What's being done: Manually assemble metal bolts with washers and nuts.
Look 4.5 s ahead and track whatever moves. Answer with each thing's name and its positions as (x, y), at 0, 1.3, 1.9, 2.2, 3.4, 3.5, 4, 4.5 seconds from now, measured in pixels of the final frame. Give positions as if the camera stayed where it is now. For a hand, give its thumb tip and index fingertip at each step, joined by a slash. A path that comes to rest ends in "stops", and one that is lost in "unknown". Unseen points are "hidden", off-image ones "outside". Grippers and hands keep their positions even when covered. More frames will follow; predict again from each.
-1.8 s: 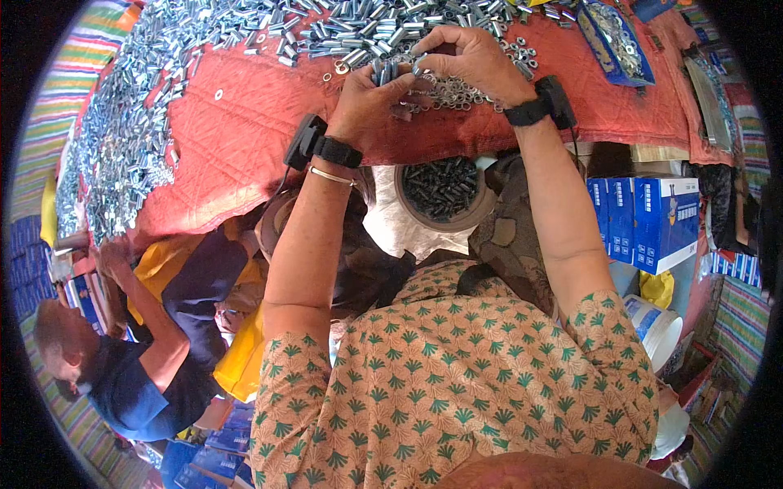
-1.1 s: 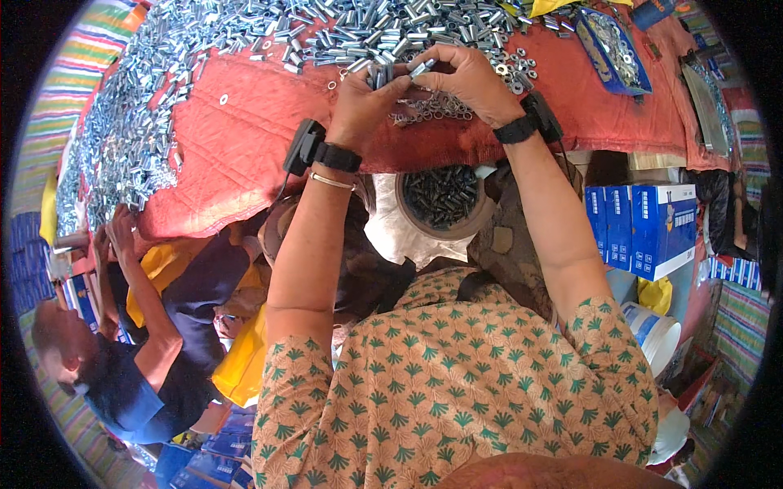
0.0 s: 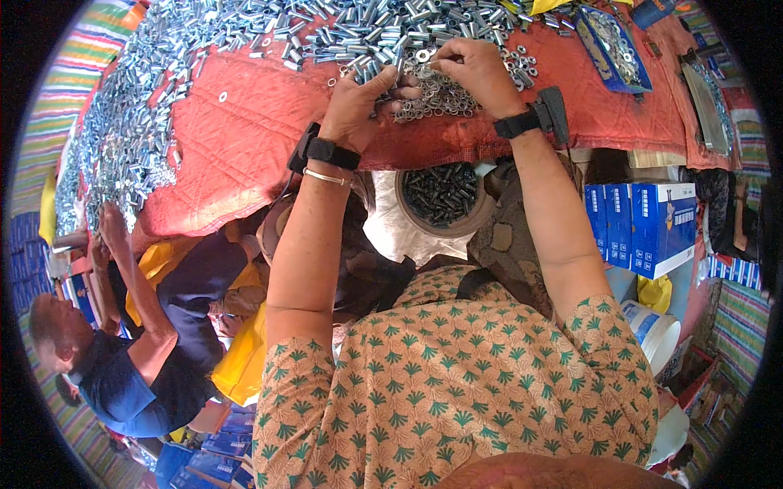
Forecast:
bunch of metal bolts: (366, 70) (364, 68) (389, 82) (390, 79) (408, 84) (409, 85) (418, 86) (437, 97)
silver bolt sleeve: (399, 65) (397, 57) (418, 74) (416, 73) (442, 75) (444, 75) (451, 83) (464, 95)
small hex nut: hidden hidden hidden hidden hidden (459, 61) (457, 74) (473, 84)
left hand: (394, 68)/(400, 68) (394, 67)/(398, 69) (414, 84)/(421, 85) (414, 82)/(419, 80) (434, 86)/(434, 85) (437, 87)/(439, 87) (446, 95)/(444, 90) (462, 109)/(462, 105)
right hand: (441, 64)/(440, 60) (434, 96)/(430, 85) (432, 55)/(437, 53) (430, 69)/(431, 59) (485, 63)/(488, 55) (469, 63)/(470, 58) (462, 83)/(461, 72) (481, 94)/(475, 80)

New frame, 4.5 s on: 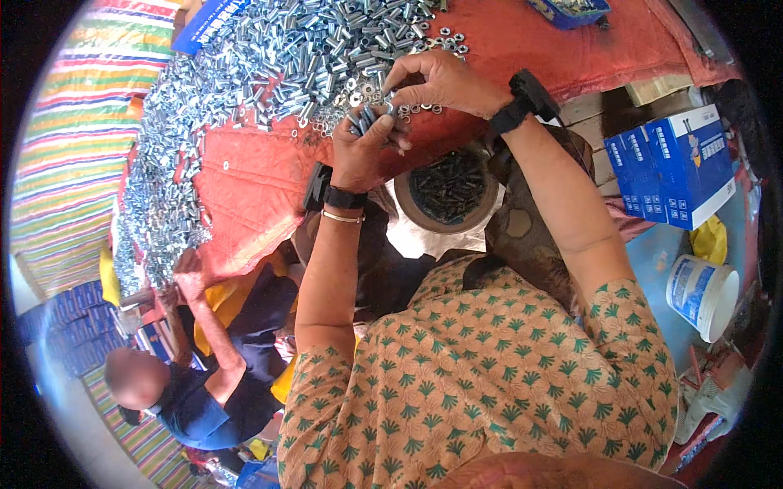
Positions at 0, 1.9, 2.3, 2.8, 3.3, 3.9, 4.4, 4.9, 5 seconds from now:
bunch of metal bolts: (365, 120) (380, 137) (369, 142) (374, 165) (399, 156) (404, 135) (406, 135) (383, 151) (381, 154)
silver bolt sleeve: hidden hidden hidden hidden hidden (437, 85) (431, 117) (405, 130) (402, 133)
left hand: (391, 121)/(393, 116) (409, 129)/(409, 122) (392, 129)/(393, 124) (401, 158)/(401, 148) (419, 156)/(423, 147) (430, 136)/(432, 130) (430, 129)/(433, 125) (402, 142)/(406, 142) (399, 146)/(404, 145)
right hand: (394, 103)/(390, 90) (423, 111)/(406, 90) (434, 94)/(419, 59) (487, 40)/(482, 28) (452, 63)/(445, 51) (443, 84)/(428, 75) (436, 111)/(429, 104) (435, 92)/(430, 87) (433, 100)/(431, 89)

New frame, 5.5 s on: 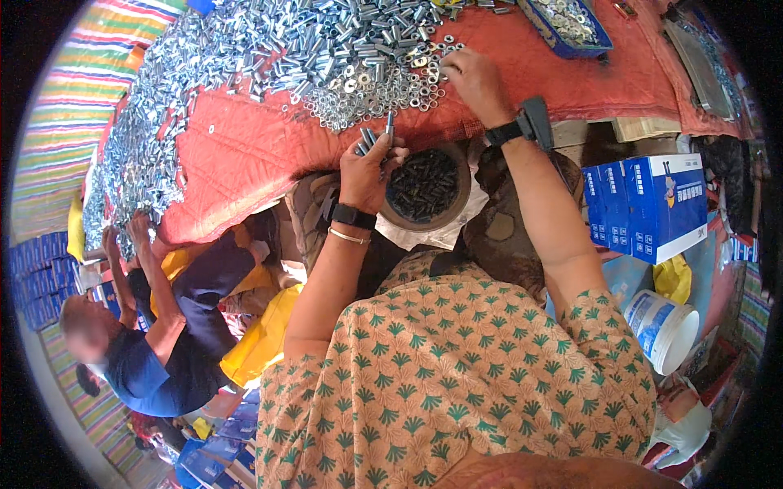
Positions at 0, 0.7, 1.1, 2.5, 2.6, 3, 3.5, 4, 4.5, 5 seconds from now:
bunch of metal bolts: (366, 141) (384, 131) (382, 128) (371, 130) (372, 130) (378, 131) stops
silver bolt sleeve: (389, 125) (410, 116) (406, 114) (391, 111) (393, 111) (402, 115) (406, 116) (404, 118) (404, 122) (404, 125)
left hand: (385, 136)/(389, 136) (405, 128)/(409, 129) (401, 118)/(408, 119) (390, 123)/(390, 120) (390, 122)/(390, 120) (399, 126)/(400, 122) stops
right hand: (444, 70)/(445, 65) (439, 83)/(439, 80) (418, 103)/(417, 96) (433, 80)/(431, 70) (452, 61)/(454, 57) (436, 72)/(448, 65) (417, 110)/(408, 100) (418, 111)/(410, 99) (408, 109)/(408, 98) (404, 112)/(405, 105)

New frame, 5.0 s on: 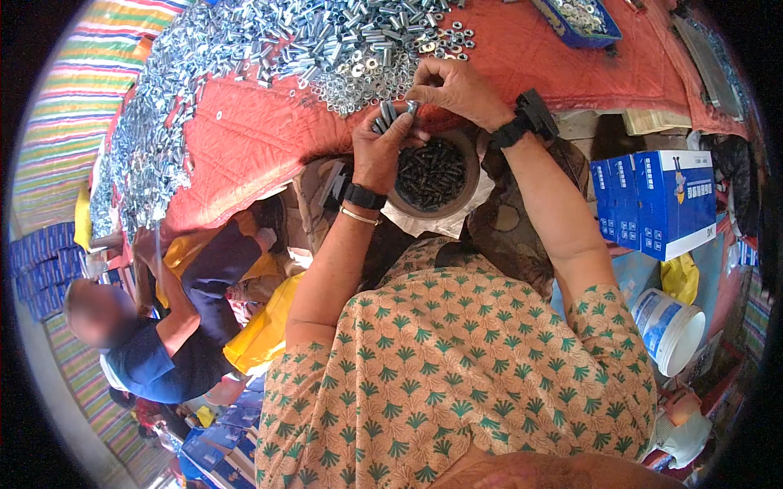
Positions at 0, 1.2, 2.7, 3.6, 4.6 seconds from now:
bunch of metal bolts: (385, 117) (360, 144) (364, 131) (346, 126) (344, 131)
silver bolt sleeve: hidden (420, 52) (395, 113) (367, 102) (361, 103)
left hand: (408, 115)/(410, 109) (379, 135)/(384, 127) (387, 128)/(389, 127) (365, 113)/(371, 118) (362, 117)/(367, 119)
right hand: (411, 96)/(412, 90) (416, 60)/(420, 49) (406, 111)/(400, 105) (383, 73)/(383, 65) (385, 98)/(386, 94)

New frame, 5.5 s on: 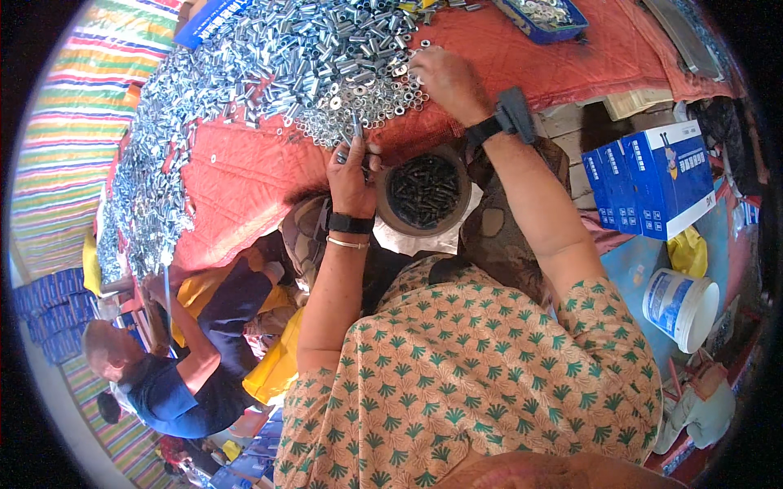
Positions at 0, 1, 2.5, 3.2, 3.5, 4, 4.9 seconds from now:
bunch of metal bolts: (341, 155) (358, 145) (323, 160) (353, 175) (335, 171) (337, 161) (314, 173)
silver bolt sleeve: (357, 126) (379, 121) (334, 132) hidden hidden hidden hidden
silver bolt sleeve: hidden hidden hidden hidden (367, 72) (356, 112) (321, 138)
left hand: (356, 137)/(365, 136) (378, 131)/(382, 133) (337, 139)/(341, 142) (365, 166)/(373, 162) (353, 159)/(358, 159) (357, 145)/(363, 140) (322, 149)/(332, 151)
right hand: (413, 71)/(415, 67) (396, 94)/(387, 86) (368, 115)/(355, 87) (372, 76)/(359, 69) (363, 79)/(359, 70) (362, 105)/(351, 101) (367, 112)/(365, 107)

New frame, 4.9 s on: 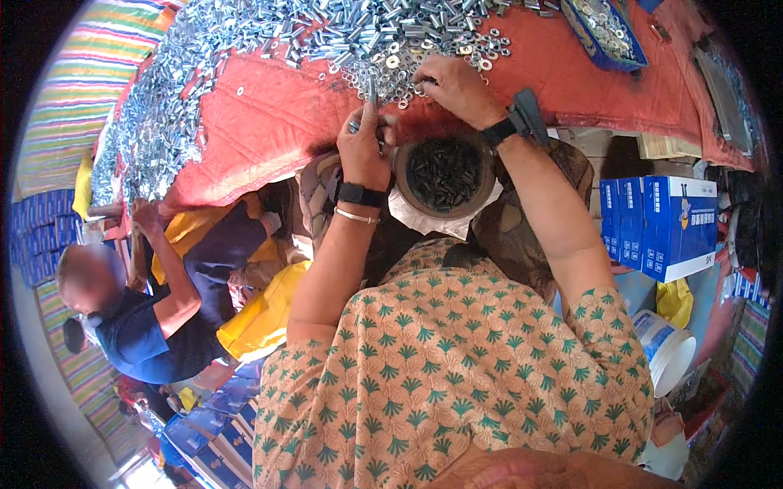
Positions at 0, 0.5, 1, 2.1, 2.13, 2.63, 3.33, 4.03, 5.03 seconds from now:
bunch of metal bolts: (354, 126) (367, 134) (379, 115) (380, 90) (380, 90) (397, 90) (407, 97) (402, 94) (410, 96)
silver bolt sleeve: (371, 92) (385, 103) (401, 88) (403, 63) (403, 62) (426, 70) (434, 75) (428, 70) (441, 82)
left hand: (369, 104)/(378, 108) (382, 113)/(389, 117) (397, 99)/(406, 101) (401, 73)/(403, 76) (401, 73)/(402, 76) (422, 78)/(425, 83) (430, 85)/(433, 94) (425, 80)/(429, 86) (436, 90)/(436, 94)
right hand: (422, 80)/(421, 75) (401, 62)/(402, 62) (409, 73)/(406, 68) (464, 62)/(470, 59) (463, 65)/(469, 61) (470, 54)/(471, 54) (451, 58)/(455, 55) (493, 51)/(486, 43) (449, 72)/(449, 64)

